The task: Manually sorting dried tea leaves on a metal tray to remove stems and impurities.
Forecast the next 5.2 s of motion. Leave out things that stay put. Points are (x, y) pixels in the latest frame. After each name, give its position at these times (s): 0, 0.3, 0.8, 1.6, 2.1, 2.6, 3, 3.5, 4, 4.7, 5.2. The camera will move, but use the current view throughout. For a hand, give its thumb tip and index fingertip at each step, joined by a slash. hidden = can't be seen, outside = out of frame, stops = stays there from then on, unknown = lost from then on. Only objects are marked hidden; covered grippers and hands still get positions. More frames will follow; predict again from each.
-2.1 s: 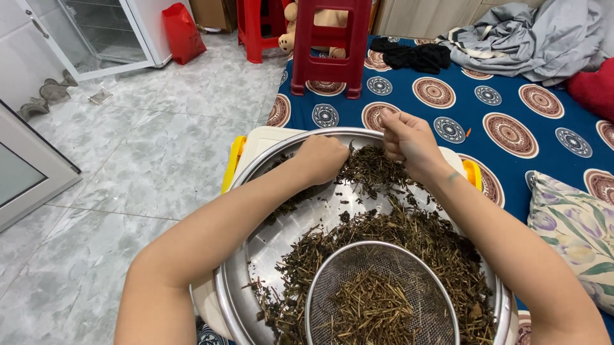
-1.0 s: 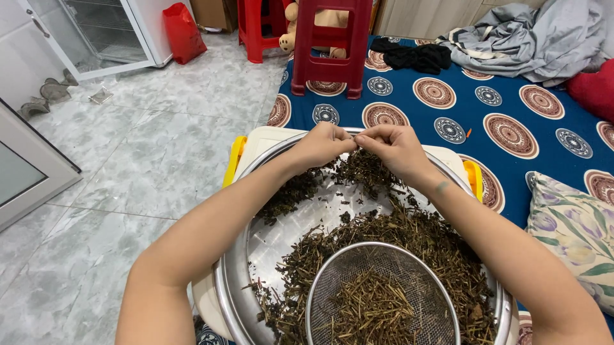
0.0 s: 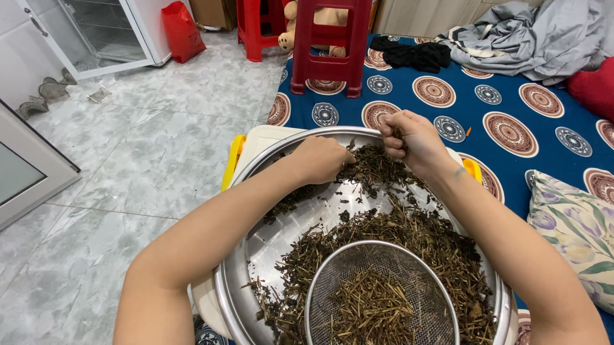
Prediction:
left hand: (341, 160)/(345, 160) (346, 161)/(351, 155) (346, 147)/(351, 147) (344, 160)/(341, 164) (345, 155)/(345, 154) (354, 138)/(360, 137) (353, 142)/(359, 141) (348, 164)/(344, 168) (355, 152)/(351, 152) (349, 150)/(350, 148) (346, 160)/(343, 161)
right hand: (384, 118)/(390, 119) (382, 120)/(375, 119) (363, 137)/(358, 133) (367, 163)/(363, 160) (366, 164)/(362, 161) (360, 144)/(353, 144) (364, 134)/(365, 140) (382, 123)/(382, 128) (383, 132)/(374, 131) (367, 132)/(364, 132) (382, 119)/(385, 122)

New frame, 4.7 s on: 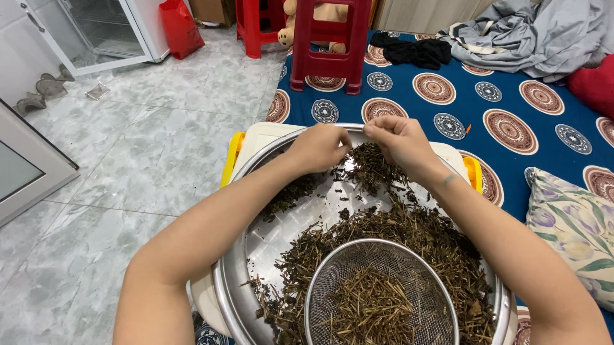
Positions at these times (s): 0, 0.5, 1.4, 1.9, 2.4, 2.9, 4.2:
left hand: (349, 147)/(350, 146) (346, 157)/(343, 159) (348, 158)/(344, 156) (352, 141)/(356, 146) (357, 126)/(358, 130) (355, 123)/(358, 127) (359, 138)/(362, 138)
right hand: (367, 130)/(364, 129) (382, 116)/(385, 120) (391, 117)/(387, 120) (365, 134)/(360, 131) (379, 127)/(369, 128) (357, 138)/(353, 139) (355, 150)/(356, 151)

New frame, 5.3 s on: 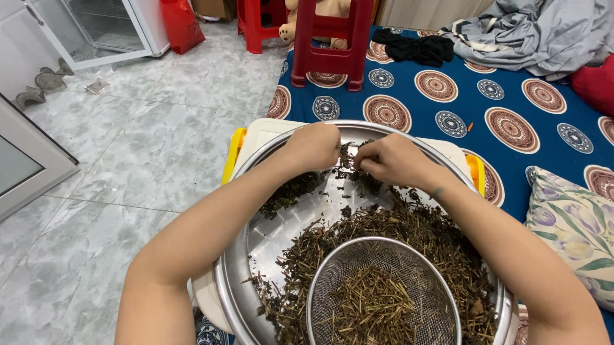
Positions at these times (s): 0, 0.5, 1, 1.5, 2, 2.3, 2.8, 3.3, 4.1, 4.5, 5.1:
left hand: (335, 150)/(333, 156) (341, 152)/(338, 156) (344, 125)/(336, 130) (338, 154)/(343, 155) (342, 160)/(341, 164) (347, 145)/(341, 143) (356, 119)/(335, 129) (357, 169)/(352, 162) (352, 159)/(350, 162) (352, 156)/(346, 153) (360, 136)/(364, 138)
right hand: (364, 163)/(354, 164) (366, 157)/(357, 157) (365, 165)/(354, 164) (369, 165)/(356, 165) (369, 160)/(361, 163) (370, 160)/(362, 162) (373, 160)/(360, 157) (375, 154)/(365, 155) (376, 152)/(366, 153) (373, 152)/(362, 151) (365, 128)/(365, 125)

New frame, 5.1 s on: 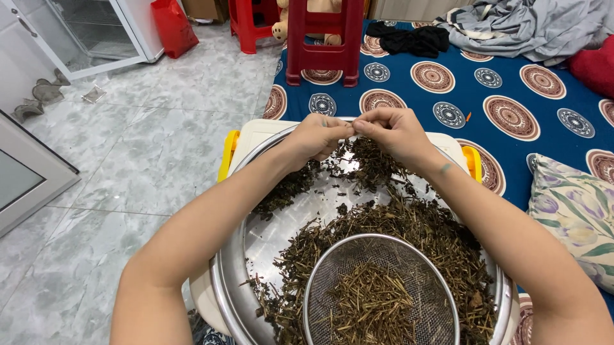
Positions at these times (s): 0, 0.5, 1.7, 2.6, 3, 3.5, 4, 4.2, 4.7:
left hand: (350, 132)/(355, 134) (340, 159)/(342, 159) (331, 107)/(323, 118) (326, 166)/(326, 167) (335, 177)/(333, 177) (338, 166)/(335, 166) (344, 140)/(348, 143) (350, 137)/(351, 143) (349, 123)/(353, 127)
right hand: (355, 124)/(355, 121) (390, 106)/(389, 111) (350, 177)/(349, 174) (372, 117)/(377, 125) (375, 114)/(376, 120) (379, 113)/(375, 117) (354, 135)/(348, 131) (355, 133)/(353, 130) (361, 124)/(349, 129)

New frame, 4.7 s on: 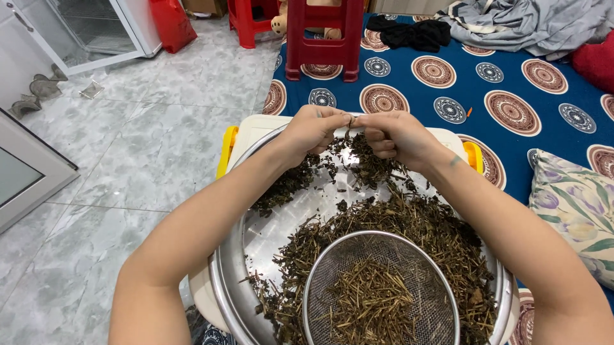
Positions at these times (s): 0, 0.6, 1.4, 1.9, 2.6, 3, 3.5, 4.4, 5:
left hand: (349, 119)/(353, 123) (354, 115)/(358, 116) (336, 155)/(338, 156) (350, 141)/(341, 141) (333, 116)/(338, 126) (326, 162)/(327, 166) (313, 159)/(317, 163) (324, 158)/(325, 167) (319, 148)/(321, 151)
right hand: (362, 120)/(350, 125) (357, 122)/(352, 127) (387, 105)/(379, 111) (365, 126)/(357, 134) (347, 166)/(348, 161) (352, 169)/(351, 168) (345, 165)/(352, 161) (394, 108)/(384, 111) (385, 112)/(376, 114)

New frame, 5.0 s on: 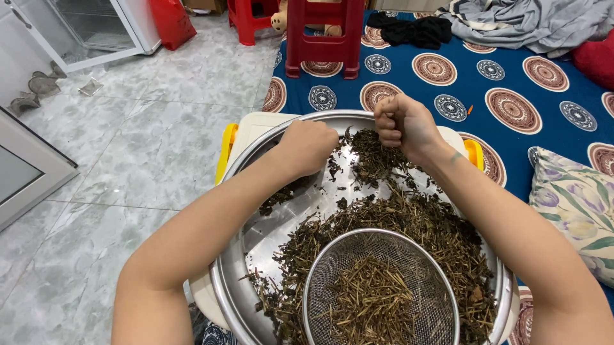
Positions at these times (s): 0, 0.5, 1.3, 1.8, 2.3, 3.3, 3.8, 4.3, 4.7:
left hand: (319, 146)/(322, 149) (321, 154)/(325, 156) (328, 145)/(330, 146) (322, 182)/(322, 177) (325, 178)/(325, 174) (344, 136)/(345, 129) (334, 143)/(335, 143) (341, 116)/(332, 129) (341, 95)/(317, 109)
right hand: (386, 109)/(377, 112) (378, 115)/(368, 114) (367, 126)/(358, 127) (346, 179)/(332, 180) (351, 168)/(344, 170) (367, 106)/(365, 120) (375, 101)/(371, 114) (369, 111)/(360, 113) (372, 121)/(356, 123)

